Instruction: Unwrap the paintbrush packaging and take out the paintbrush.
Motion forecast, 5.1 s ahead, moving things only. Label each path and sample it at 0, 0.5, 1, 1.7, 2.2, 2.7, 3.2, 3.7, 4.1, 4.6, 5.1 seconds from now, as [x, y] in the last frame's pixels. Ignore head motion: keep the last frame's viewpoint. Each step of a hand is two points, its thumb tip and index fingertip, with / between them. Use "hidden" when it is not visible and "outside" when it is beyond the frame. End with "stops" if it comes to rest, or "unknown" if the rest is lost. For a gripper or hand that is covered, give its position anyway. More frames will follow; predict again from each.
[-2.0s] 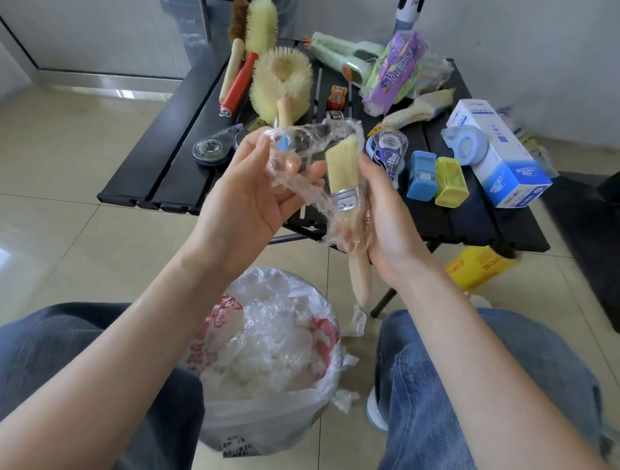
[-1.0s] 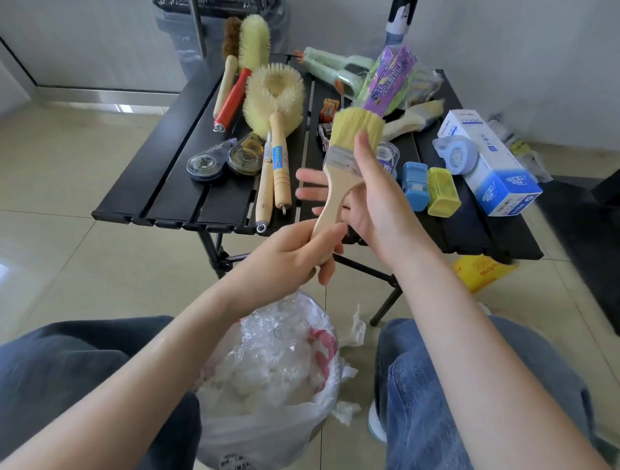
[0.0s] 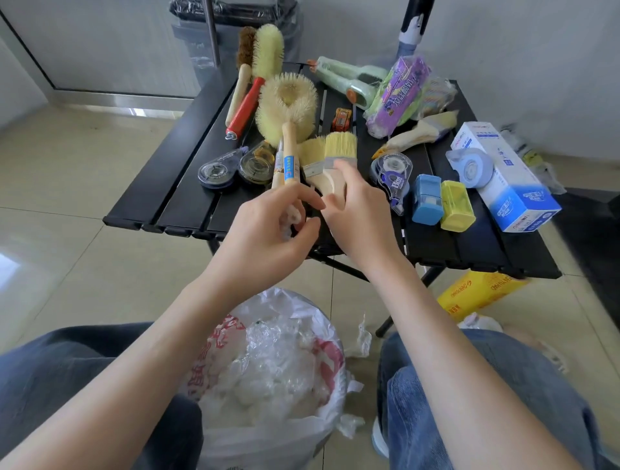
clear plastic wrap: [290, 219] [258, 226] [257, 296] [253, 351] hidden hidden hidden hidden hidden hidden hidden
orange and wooden paintbrush pair: [419, 134] [419, 134] [419, 134] [419, 134] [419, 134] [435, 123] [453, 86] [354, 153] [319, 186] [313, 194] [314, 195]
clear plastic wrap: [424, 131] [424, 131] [424, 131] [424, 131] [424, 131] [435, 123] [464, 71] [354, 129] [314, 162] [300, 167] [283, 156]
left hand: [313, 220]/[323, 208] [265, 235]/[304, 198] [284, 285]/[295, 284] [247, 259]/[275, 258] [366, 133]/[382, 119] [417, 125]/[409, 121] [444, 106]/[436, 92] [323, 178]/[341, 178] [305, 175]/[299, 175] [299, 165]/[276, 167] [230, 132]/[229, 138]
right hand: [329, 189]/[334, 154] [325, 192]/[326, 168] [302, 227]/[294, 227] [281, 275]/[263, 245] [431, 129]/[412, 115] [448, 123]/[434, 108] [444, 74]/[443, 87] [346, 155]/[350, 127] [298, 202]/[313, 168] [289, 215]/[311, 169] [299, 210]/[310, 174]

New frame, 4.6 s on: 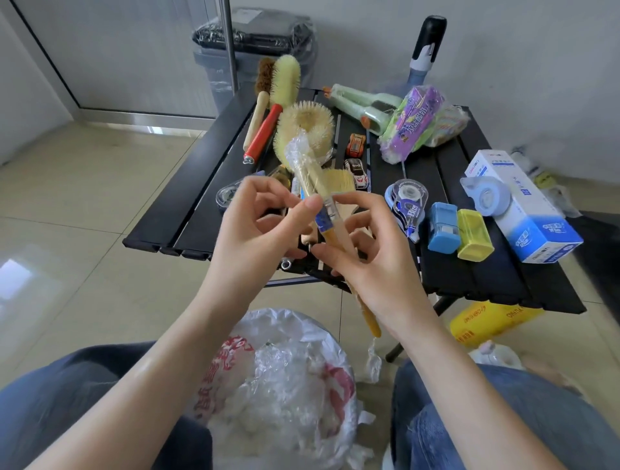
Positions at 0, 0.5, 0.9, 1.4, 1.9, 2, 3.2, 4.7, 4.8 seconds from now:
orange and wooden paintbrush pair: [331, 225] [332, 225] [330, 230] [333, 235] [331, 244] [333, 245] [351, 229] [372, 221] [378, 215]
clear plastic wrap: [320, 199] [303, 187] [308, 201] [319, 213] [318, 219] [319, 220] [348, 207] [363, 205] [363, 199]
left hand: [320, 198]/[296, 197] [253, 163]/[252, 170] [252, 162]/[238, 168] [269, 208]/[304, 178] [278, 223]/[311, 221] [302, 229]/[317, 229] [348, 263]/[332, 262] [355, 252]/[327, 229] [355, 251]/[332, 216]
right hand: [307, 245]/[330, 200] [317, 239]/[328, 205] [331, 229]/[312, 233] [326, 217]/[307, 219] [328, 220]/[308, 232] [327, 219]/[308, 235] [348, 211]/[352, 212] [369, 204]/[363, 201] [377, 202]/[374, 193]

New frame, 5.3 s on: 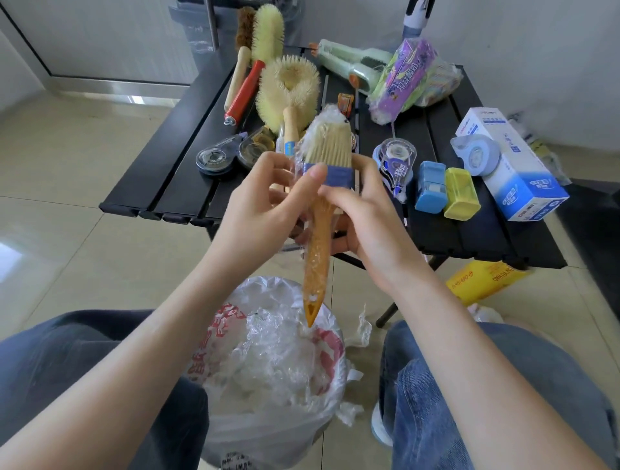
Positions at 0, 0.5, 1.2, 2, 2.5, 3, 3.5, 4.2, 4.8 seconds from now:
orange and wooden paintbrush pair: [324, 199] [319, 196] [327, 211] [338, 205] [351, 205] [339, 204] [359, 193] [345, 216] [361, 197]
clear plastic wrap: [318, 165] [295, 143] [291, 165] [282, 186] [309, 178] [304, 172] [306, 181] [302, 202] [308, 200]
left hand: [320, 162]/[306, 176] [262, 135]/[272, 161] [246, 124]/[263, 155] [236, 130]/[242, 150] [340, 181]/[333, 221] [316, 163]/[337, 194] [312, 146]/[289, 186] [297, 147]/[293, 168] [339, 192]/[341, 200]
right hand: [315, 186]/[322, 161] [322, 177]/[299, 164] [319, 162]/[305, 182] [338, 162]/[331, 189] [358, 158]/[324, 172] [328, 166]/[311, 174] [369, 153]/[341, 164] [300, 205]/[318, 183] [361, 152]/[336, 166]

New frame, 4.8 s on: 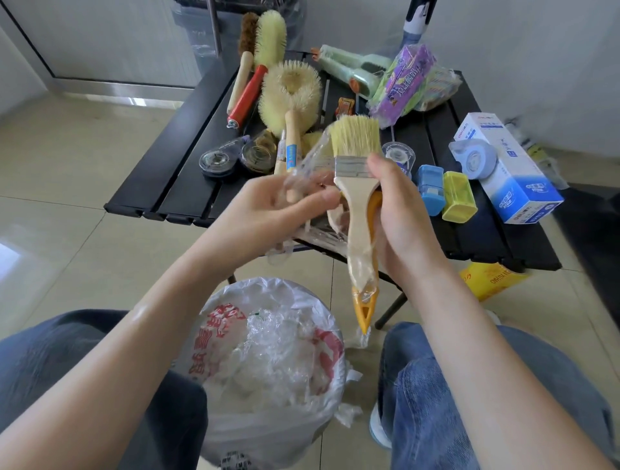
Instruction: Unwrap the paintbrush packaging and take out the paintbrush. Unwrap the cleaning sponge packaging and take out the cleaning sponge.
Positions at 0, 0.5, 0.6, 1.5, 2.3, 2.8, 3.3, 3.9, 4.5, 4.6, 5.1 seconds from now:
orange and wooden paintbrush pair: [359, 199] [360, 197] [361, 196] [372, 191] [365, 192] [424, 178] [356, 223] [317, 263] [375, 179] [387, 150] [454, 80]
clear plastic wrap: [308, 202] [314, 200] [309, 202] [332, 183] [320, 196] [297, 194] [260, 341] [260, 341] hidden hidden hidden
left hand: [338, 194]/[340, 202] [325, 210]/[327, 220] [319, 204]/[327, 196] [323, 177]/[338, 186] [344, 205]/[318, 225] [273, 183]/[314, 163] [278, 315]/[294, 291] [258, 310]/[280, 277] [412, 90]/[383, 61] [421, 51]/[393, 39] outside
right hand: [360, 155]/[335, 169] [377, 164]/[360, 151] [378, 164]/[359, 154] [382, 150]/[375, 152] [334, 161]/[336, 178] [406, 159]/[392, 151] [330, 216]/[318, 205] [284, 263]/[275, 261] [349, 190]/[355, 148] [371, 161]/[383, 131] [445, 62]/[453, 69]

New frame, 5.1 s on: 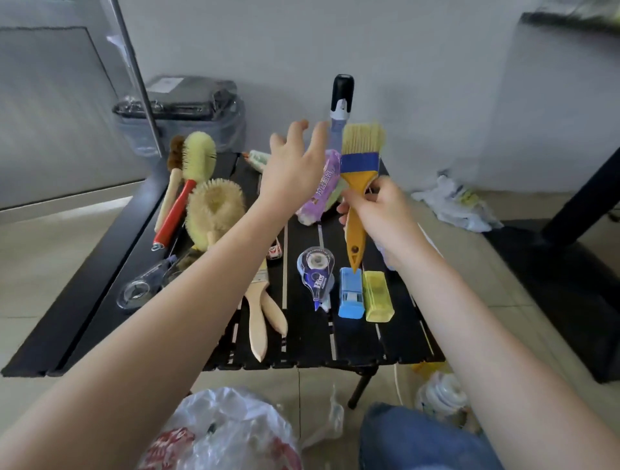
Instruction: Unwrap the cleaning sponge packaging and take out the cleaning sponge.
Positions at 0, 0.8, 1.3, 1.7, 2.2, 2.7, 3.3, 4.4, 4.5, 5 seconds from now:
orange and wooden paintbrush pair: [359, 184] [344, 218] [347, 231] stops
green and purple sponge pack: [322, 186] [331, 165] [295, 179] [255, 246] [252, 276] [279, 276] [278, 286] [273, 283] [268, 281] [227, 311]
left hand: [325, 136]/[312, 122] [327, 197]/[316, 166] [282, 185]/[313, 184] [245, 252]/[271, 238] [241, 307]/[233, 302] [206, 303]/[198, 317] [243, 333]/[226, 307] [233, 330]/[226, 332] [220, 319]/[214, 324] [206, 318]/[195, 307]
right hand: [339, 184]/[350, 186] [333, 225]/[349, 209] [337, 207]/[329, 217] [283, 219]/[248, 233] [259, 269]/[254, 261] [298, 260]/[286, 251] [285, 270]/[286, 257] [254, 306]/[272, 268] [250, 309]/[271, 267] [289, 274]/[250, 283]

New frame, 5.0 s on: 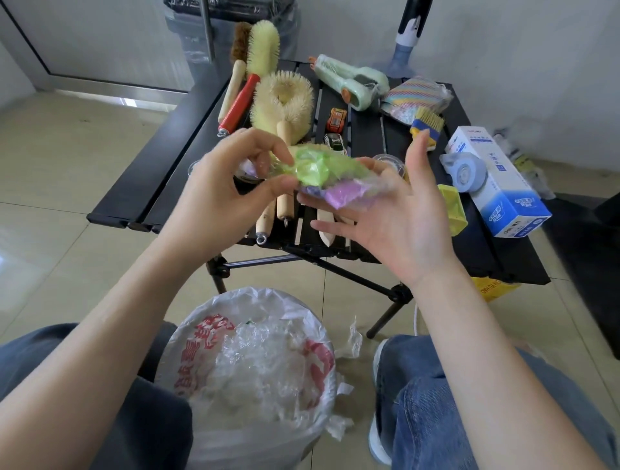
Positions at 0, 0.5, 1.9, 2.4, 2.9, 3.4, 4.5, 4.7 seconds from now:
green and purple sponge pack: [320, 174] [328, 180] [347, 154] [355, 159] [339, 167] [340, 172] [341, 169] [323, 177]
left hand: [299, 177]/[292, 161] [298, 203]/[294, 207] [325, 204]/[308, 217] [318, 211]/[299, 200] [300, 216]/[325, 238] [329, 212]/[324, 232] [340, 195]/[320, 179] [327, 186]/[310, 193]
right hand: [404, 129]/[335, 160] [343, 175]/[365, 156] [358, 164]/[369, 150] [369, 173]/[376, 158] [357, 177]/[352, 152] [327, 176]/[352, 164] [315, 193]/[345, 143] [301, 208]/[325, 150]

